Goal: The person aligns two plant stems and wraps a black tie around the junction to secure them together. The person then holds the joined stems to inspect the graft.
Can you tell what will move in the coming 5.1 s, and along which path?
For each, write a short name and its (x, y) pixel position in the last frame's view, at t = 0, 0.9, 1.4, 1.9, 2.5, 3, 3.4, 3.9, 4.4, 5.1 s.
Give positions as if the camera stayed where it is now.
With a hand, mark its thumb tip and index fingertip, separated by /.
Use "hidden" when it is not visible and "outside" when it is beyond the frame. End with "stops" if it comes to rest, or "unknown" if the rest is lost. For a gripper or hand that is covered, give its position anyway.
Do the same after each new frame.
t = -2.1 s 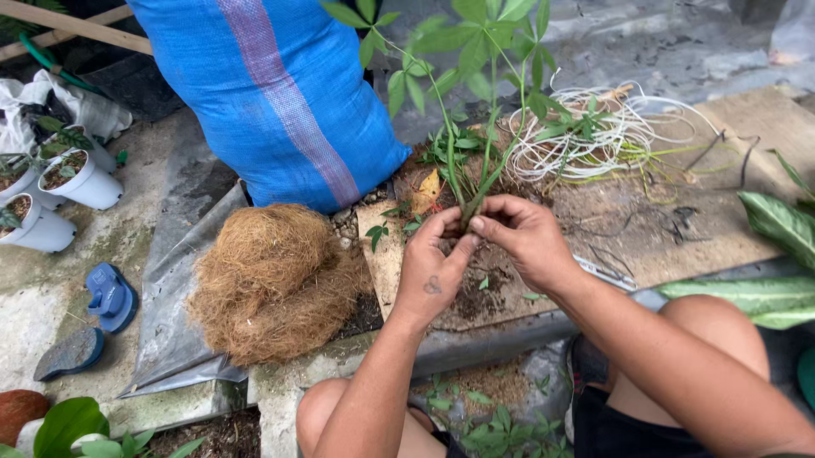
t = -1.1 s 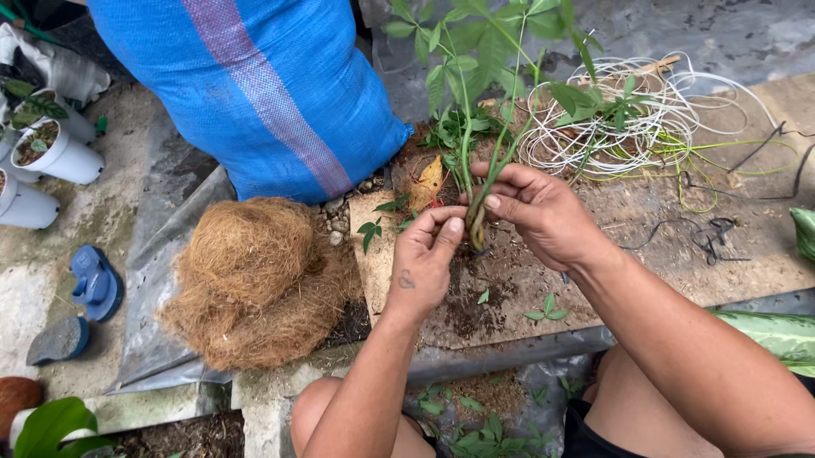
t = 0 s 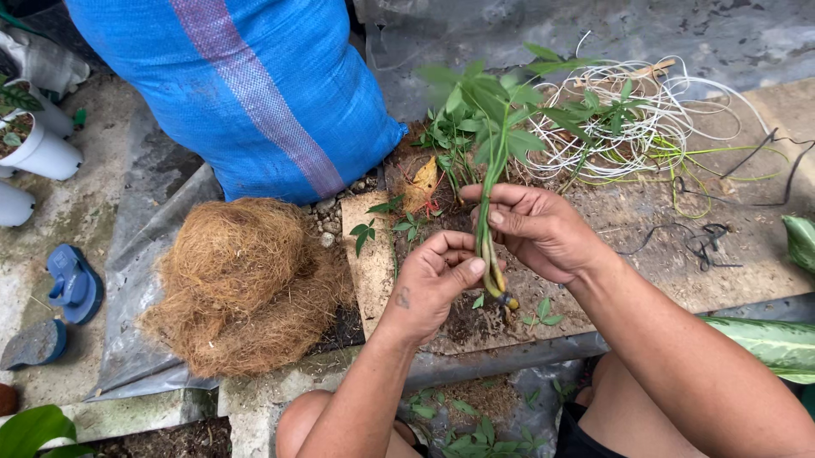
tied bunch of leafy green seedlings: (488, 191) (482, 180) (505, 188) (507, 216) (472, 235) (449, 223) (478, 212) (512, 188) (514, 182) (500, 184)
left hand: (480, 262)/(482, 248) (495, 261)/(477, 239) (493, 280)/(488, 239) (501, 272)/(497, 269) (447, 236)/(454, 223) (435, 224)/(435, 217) (497, 259)/(488, 239) (509, 271)/(494, 246) (489, 255)/(491, 238) (490, 258)/(484, 231)
right hand: (495, 215)/(469, 194) (495, 233)/(478, 187) (526, 191)/(498, 159) (500, 216)/(489, 204) (484, 229)/(474, 229) (477, 269)/(457, 256) (489, 260)/(470, 245) (507, 225)/(494, 199) (500, 224)/(491, 194) (498, 233)/(493, 216)

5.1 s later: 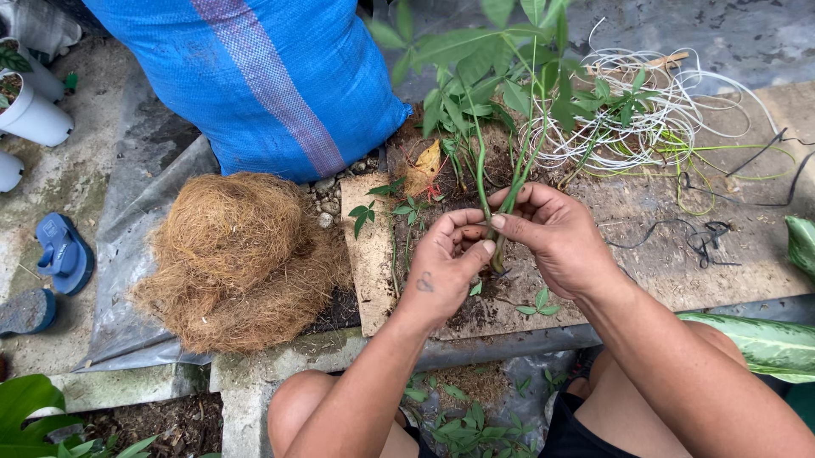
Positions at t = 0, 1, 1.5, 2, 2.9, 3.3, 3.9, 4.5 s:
tied bunch of leafy green seedlings: (506, 169) (506, 181) (514, 184) (510, 178) (493, 180) (477, 181) (492, 179) (511, 187)
left hand: (491, 244)/(486, 218) (490, 246)/(481, 227) (495, 260)/(503, 229) (491, 252)/(492, 223) (482, 236)/(479, 222) (478, 236)/(478, 226) (479, 232)/(477, 216) (491, 250)/(491, 221)
right hand: (501, 220)/(497, 202) (512, 215)/(515, 189) (535, 194)/(524, 190) (548, 192)/(543, 175) (499, 242)/(494, 202) (497, 252)/(482, 212) (503, 236)/(492, 216) (532, 223)/(514, 207)

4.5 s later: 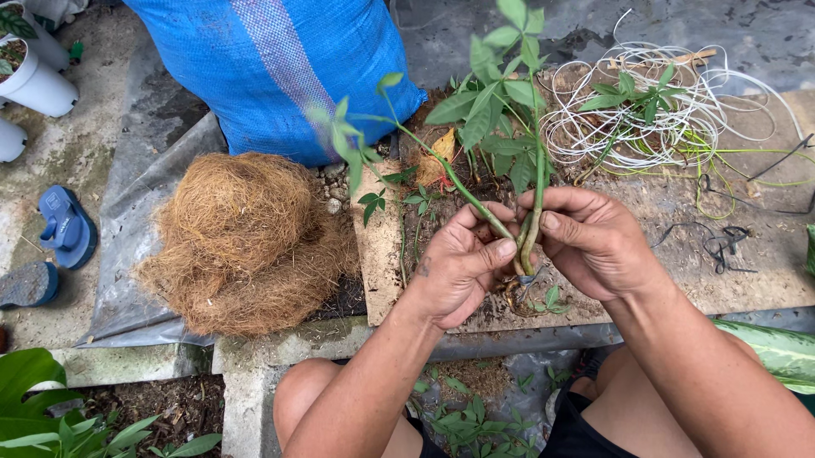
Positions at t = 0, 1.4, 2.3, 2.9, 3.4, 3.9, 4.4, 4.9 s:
tied bunch of leafy green seedlings: (532, 181) (516, 174) (497, 170) (462, 199) (462, 189) (469, 191) (481, 188) (482, 201)
left hand: (508, 245)/(509, 215) (500, 238)/(498, 215) (501, 227)/(496, 200) (492, 236)/(478, 234) (476, 207)/(409, 167) (467, 216)/(460, 193) (478, 215)/(475, 213) (493, 232)/(489, 225)
right hand: (551, 220)/(533, 202) (530, 229)/(521, 212) (511, 229)/(511, 193) (510, 232)/(504, 208) (476, 258)/(479, 237) (487, 237)/(494, 234) (481, 239)/(480, 255) (505, 225)/(497, 232)

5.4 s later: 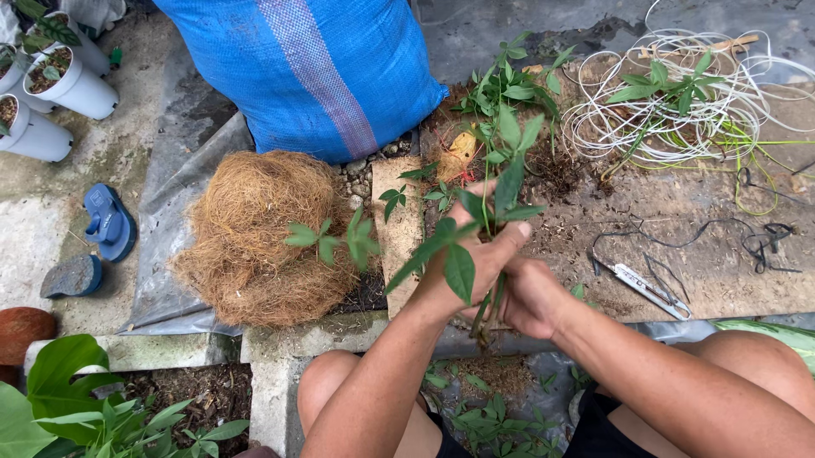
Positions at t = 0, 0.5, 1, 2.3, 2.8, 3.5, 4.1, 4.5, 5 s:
tied bunch of leafy green seedlings: (484, 235) (519, 189) (557, 176) (505, 159) (491, 154) (531, 184) (481, 181) (498, 167) (513, 150)
left hand: (527, 224)/(505, 185) (505, 223)/(475, 179) (532, 244)/(533, 221) (501, 210)/(501, 184) (498, 199)/(497, 186) (462, 179)/(469, 166) (467, 175)/(470, 160) (463, 179)/(475, 173) (502, 216)/(505, 193)
right hand: (498, 251)/(467, 259) (575, 177)/(531, 178) (622, 142)/(582, 146) (498, 223)/(493, 218) (513, 218)/(509, 201) (514, 224)/(513, 208) (491, 246)/(485, 229) (506, 226)/(507, 207) (522, 214)/(525, 182)

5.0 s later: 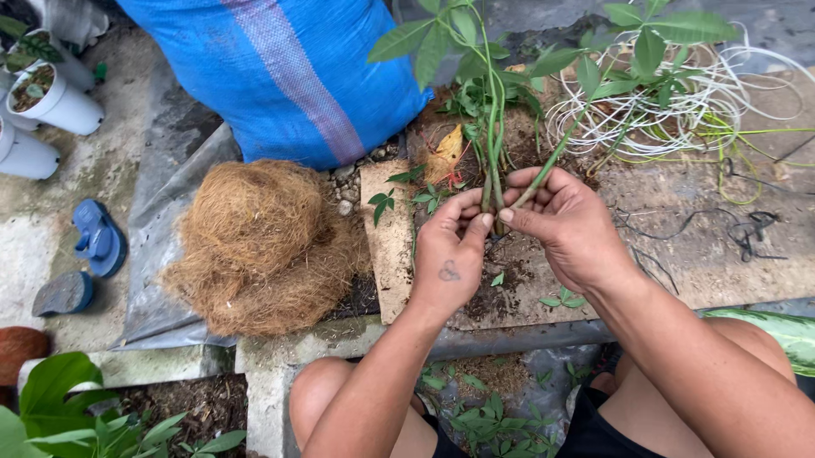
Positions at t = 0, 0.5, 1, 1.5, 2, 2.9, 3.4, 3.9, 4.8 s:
tied bunch of leafy green seedlings: (497, 150) (505, 156) (518, 153) (512, 155) (514, 150) (509, 153) (515, 148) (500, 151) (517, 152)
right hand: (508, 213)/(510, 181) (516, 212)/(521, 177) (515, 213)/(522, 171) (513, 207)/(511, 198) (526, 189)/(521, 180) (508, 198)/(510, 174) (528, 178)/(531, 163) (513, 194)/(505, 187) (528, 176)/(539, 155)

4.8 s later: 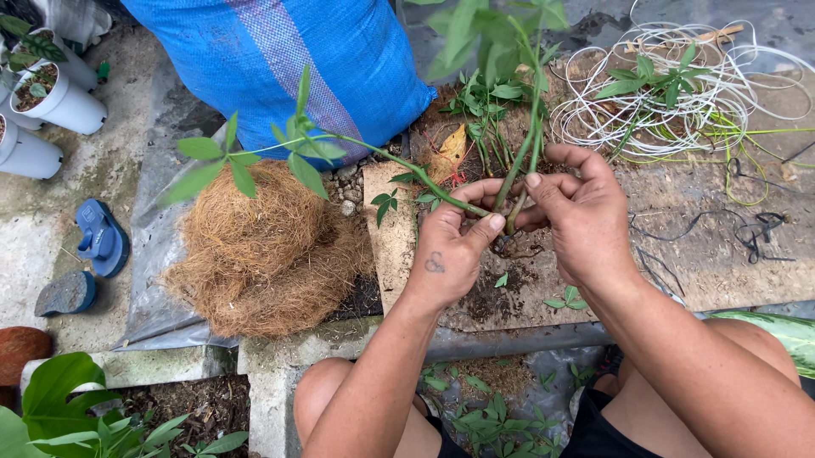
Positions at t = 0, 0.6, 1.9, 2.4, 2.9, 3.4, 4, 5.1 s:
tied bunch of leafy green seedlings: (522, 153) (516, 156) (517, 155) (532, 180) (548, 172) (532, 160) (522, 163) (490, 153)
left hand: (503, 218)/(504, 188) (511, 225)/(506, 193) (503, 216)/(500, 196) (498, 229)/(504, 205) (506, 233)/(507, 208) (497, 225)/(499, 201) (512, 233)/(510, 204) (481, 212)/(481, 191)
right hand: (533, 177)/(544, 155) (541, 178)/(563, 141) (554, 177)/(567, 143) (583, 178)/(595, 116) (605, 159)/(601, 114) (646, 122)/(648, 116) (602, 141)/(599, 122) (513, 201)/(519, 166)

